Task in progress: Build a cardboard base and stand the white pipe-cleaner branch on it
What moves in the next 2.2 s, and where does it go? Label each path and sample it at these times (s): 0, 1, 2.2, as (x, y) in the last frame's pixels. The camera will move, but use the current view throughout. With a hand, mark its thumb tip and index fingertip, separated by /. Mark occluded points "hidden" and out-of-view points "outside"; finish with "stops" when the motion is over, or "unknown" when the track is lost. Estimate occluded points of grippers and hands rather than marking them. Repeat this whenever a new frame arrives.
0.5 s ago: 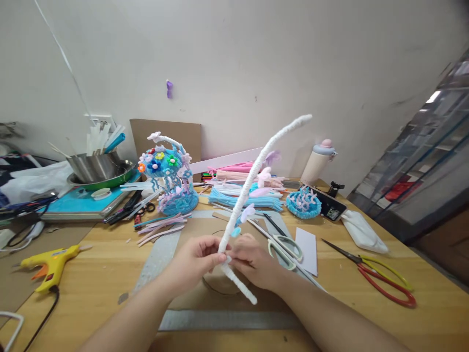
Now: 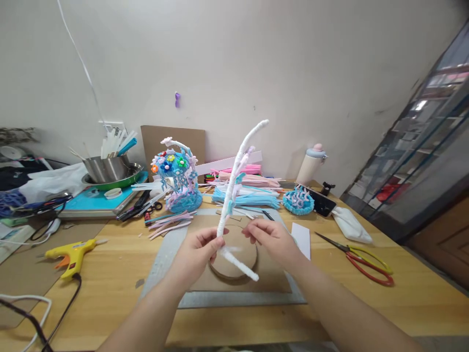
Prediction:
white pipe-cleaner branch with flowers: (229, 196) (265, 201) (286, 215)
yellow hot glue gun: (73, 254) (73, 254) (95, 239)
left hand: (227, 238)/(231, 235) (224, 254)/(221, 245) (89, 263)/(92, 257)
right hand: (247, 228)/(241, 235) (233, 239)/(228, 236) (258, 238)/(253, 238)

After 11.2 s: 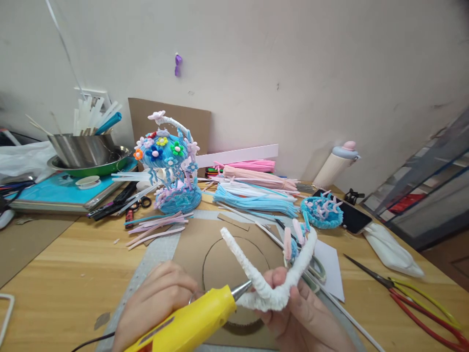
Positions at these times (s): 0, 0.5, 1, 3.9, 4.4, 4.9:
right hand: (289, 288)/(276, 281) (288, 292)/(277, 284) (290, 292)/(278, 285) (288, 292)/(279, 275) (289, 288)/(277, 273) (292, 287)/(285, 272)

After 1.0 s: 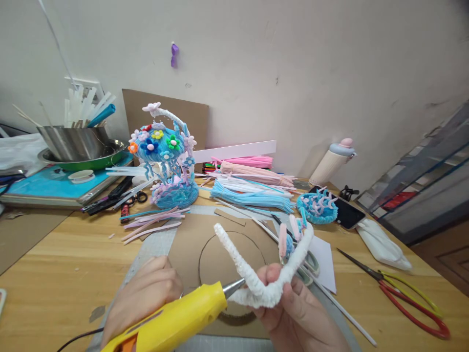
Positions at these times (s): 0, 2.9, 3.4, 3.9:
right hand: (284, 285)/(272, 278) (281, 285)/(273, 268) (282, 280)/(271, 267) (286, 280)/(279, 266)

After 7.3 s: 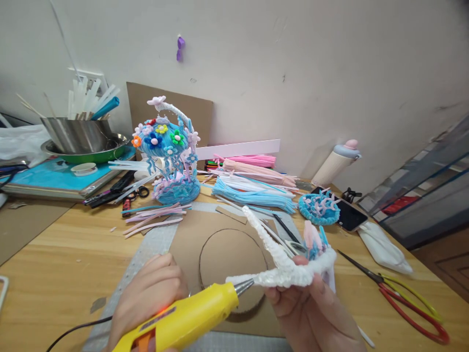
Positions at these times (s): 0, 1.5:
white pipe-cleaner branch with flowers: (309, 271) (318, 265)
right hand: (312, 275)/(304, 256) (327, 271)/(318, 249)

